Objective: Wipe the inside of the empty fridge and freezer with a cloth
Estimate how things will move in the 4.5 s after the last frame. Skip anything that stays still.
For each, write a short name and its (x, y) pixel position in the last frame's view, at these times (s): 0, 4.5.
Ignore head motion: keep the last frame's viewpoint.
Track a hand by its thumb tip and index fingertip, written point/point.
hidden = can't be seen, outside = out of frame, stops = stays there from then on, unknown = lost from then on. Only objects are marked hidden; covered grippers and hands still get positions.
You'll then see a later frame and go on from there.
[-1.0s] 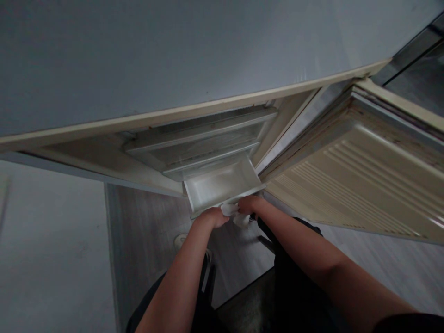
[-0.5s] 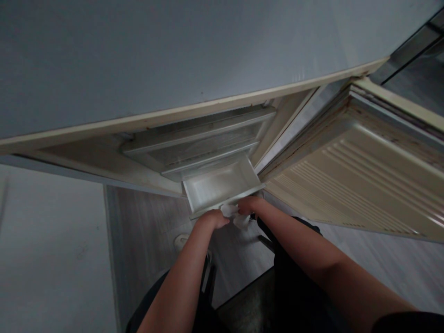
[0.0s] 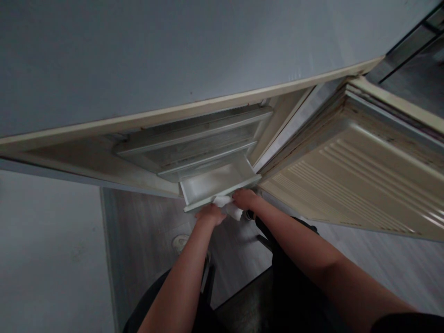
right hand: (234, 202)/(235, 201) (313, 237)/(311, 230)

